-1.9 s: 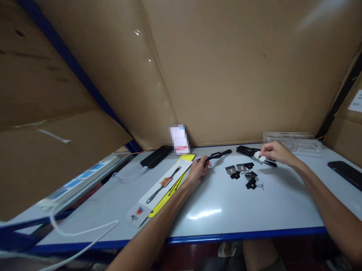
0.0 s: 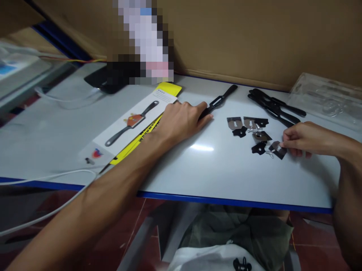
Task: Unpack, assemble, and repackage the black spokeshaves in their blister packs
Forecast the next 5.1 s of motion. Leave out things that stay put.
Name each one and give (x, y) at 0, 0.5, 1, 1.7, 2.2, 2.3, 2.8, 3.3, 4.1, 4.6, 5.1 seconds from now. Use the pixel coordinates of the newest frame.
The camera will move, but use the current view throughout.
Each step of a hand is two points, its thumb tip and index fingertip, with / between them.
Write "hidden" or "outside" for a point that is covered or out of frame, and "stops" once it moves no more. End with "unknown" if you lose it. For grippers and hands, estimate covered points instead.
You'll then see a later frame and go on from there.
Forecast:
left hand: (211, 116)/(202, 110) (208, 113)/(199, 106) (207, 112)/(199, 108) (205, 108)/(196, 105) (205, 109)/(197, 106) (205, 109)/(198, 107) (206, 108)/(199, 105) (206, 107)/(200, 105) (207, 113)/(204, 114) (206, 113)/(207, 113) (204, 110)/(196, 116)
right hand: (280, 146)/(290, 152) (279, 146)/(290, 151) (278, 147)/(292, 152) (278, 147)/(287, 150) (281, 148)/(287, 151) (281, 148)/(288, 151) (279, 147)/(289, 151) (282, 143)/(289, 151) (287, 116)/(289, 127) (262, 107)/(260, 113) (290, 120)/(288, 122)

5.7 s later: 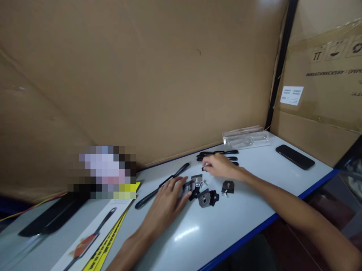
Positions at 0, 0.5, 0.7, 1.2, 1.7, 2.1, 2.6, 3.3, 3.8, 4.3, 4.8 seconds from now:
black spokeshave body: (218, 153) (219, 153) (219, 152) (221, 150) (196, 176) (175, 174) (178, 179) (175, 179) (170, 178) (172, 177) (162, 179)
black cap iron: (213, 197) (213, 197) (213, 197) (214, 198) (193, 197) stops
left hand: (189, 191)/(189, 178) (179, 189)/(183, 182) (182, 191)/(187, 186) (204, 207)/(214, 194) (181, 190)/(176, 170) (178, 182)/(172, 201) (181, 185)/(179, 204) (180, 185)/(178, 204) (174, 183)/(175, 201) (170, 183)/(175, 194) (163, 181)/(167, 190)
right hand: (207, 168)/(205, 167) (230, 153)/(229, 152) (231, 155)/(229, 154) (226, 155)/(228, 157) (204, 169)/(209, 169) (202, 160)/(207, 162) (224, 200)/(223, 193) (198, 192)/(193, 189) (196, 206)/(194, 197) (195, 186)/(199, 185) (203, 180)/(201, 182)

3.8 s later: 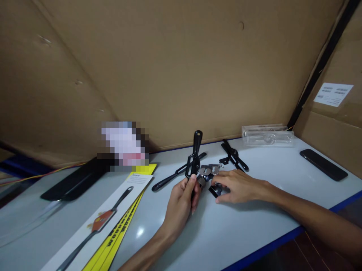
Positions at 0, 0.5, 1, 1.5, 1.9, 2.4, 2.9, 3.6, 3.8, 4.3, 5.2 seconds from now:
black spokeshave body: (193, 166) (194, 165) (184, 165) (177, 168) (181, 168) (196, 168) (199, 172) (194, 173) (197, 174) (194, 171) (201, 174)
slotted steel blade: (223, 193) (223, 193) (223, 193) (197, 182) (210, 177) (215, 163) (206, 172) (202, 179) (205, 181) (208, 172) (206, 177)
left hand: (200, 173)/(197, 192) (196, 172)/(198, 184) (188, 168)/(190, 178) (183, 167)/(185, 180) (188, 168)/(187, 180) (202, 173)/(200, 184) (207, 176)/(202, 191) (204, 178)/(200, 192) (206, 179)/(203, 192) (203, 177)/(198, 187) (208, 179)/(206, 194)
right hand: (216, 200)/(213, 190) (216, 178)/(220, 178) (223, 173)/(221, 175) (202, 188)/(198, 182) (215, 172)/(215, 175) (219, 161)/(222, 165) (211, 171)/(216, 172) (211, 166)/(211, 190) (208, 181)/(209, 202) (210, 174)/(218, 176) (206, 178)/(213, 190)

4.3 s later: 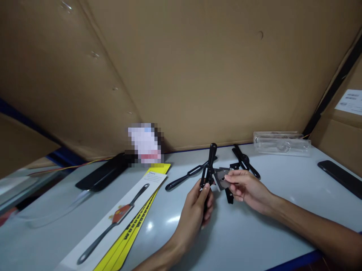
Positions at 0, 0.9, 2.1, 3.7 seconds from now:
black spokeshave body: (207, 175) (214, 178) (218, 181) (210, 179)
slotted steel blade: (222, 178) (219, 182) (220, 184) (213, 184)
black cap iron: (229, 196) hidden hidden (236, 199)
left hand: (215, 182)/(209, 191) (220, 184)/(217, 199) (226, 187)/(223, 203) (216, 182)/(214, 197)
right hand: (222, 179)/(230, 182) (217, 183)/(224, 196) (220, 181)/(228, 194) (230, 198)/(237, 197)

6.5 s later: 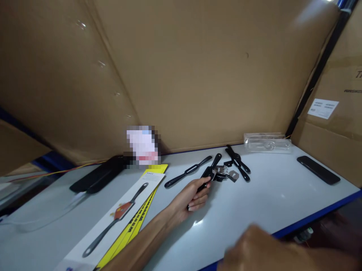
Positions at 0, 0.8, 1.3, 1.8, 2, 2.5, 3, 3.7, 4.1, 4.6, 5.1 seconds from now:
black spokeshave body: (208, 175) (211, 174) (212, 174) (212, 175) (211, 175) (210, 177) (210, 177) (211, 178) stops
small silver thumbscrew: hidden (224, 162) (216, 179) (216, 181) (214, 180) hidden hidden hidden (217, 185) hidden hidden
left hand: (211, 176)/(208, 187) (219, 178)/(211, 191) (220, 179)/(213, 192) (220, 179)/(214, 192) (219, 179)/(214, 191) (216, 183)/(213, 192) (216, 182)/(212, 192) (216, 184)/(215, 193) stops
right hand: (222, 242)/(222, 251) (227, 164)/(225, 167) (216, 177)/(217, 177) (216, 177)/(217, 179) (216, 177)/(217, 180) (216, 179)/(213, 184) (217, 182)/(212, 187) (216, 180)/(218, 189) (218, 179)/(214, 182) (214, 178)/(220, 186) (215, 177)/(219, 189)

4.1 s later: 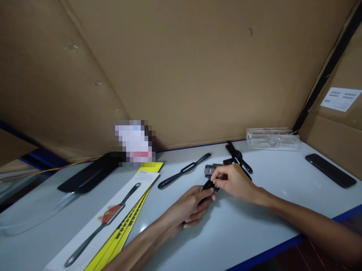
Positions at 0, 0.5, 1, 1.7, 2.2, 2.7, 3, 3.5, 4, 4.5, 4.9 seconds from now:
black spokeshave body: (210, 183) (210, 183) (210, 181) (210, 181) (210, 180) (211, 180) (206, 175) stops
black cap iron: hidden hidden hidden hidden hidden (216, 183) (211, 178) stops
small silver thumbscrew: (215, 187) hidden hidden hidden hidden (219, 182) (213, 179) (211, 178) (211, 178) stops
left hand: (216, 188)/(214, 198) (215, 187)/(214, 198) (215, 187)/(213, 198) (214, 187)/(211, 198) (215, 188)/(212, 198) (217, 187)/(213, 198) (214, 181)/(209, 195) (214, 180)/(204, 197) (216, 181)/(203, 201) (217, 182)/(203, 202) (217, 183)/(216, 193)
right hand: (216, 181)/(212, 184) (212, 180)/(219, 189) (212, 179)/(217, 193) (210, 181)/(214, 195) (211, 180)/(218, 194) (219, 172)/(228, 182) (215, 189)/(220, 179) (211, 186)/(218, 183) (211, 186)/(217, 183) (211, 187)/(216, 182) (217, 180)/(213, 180)

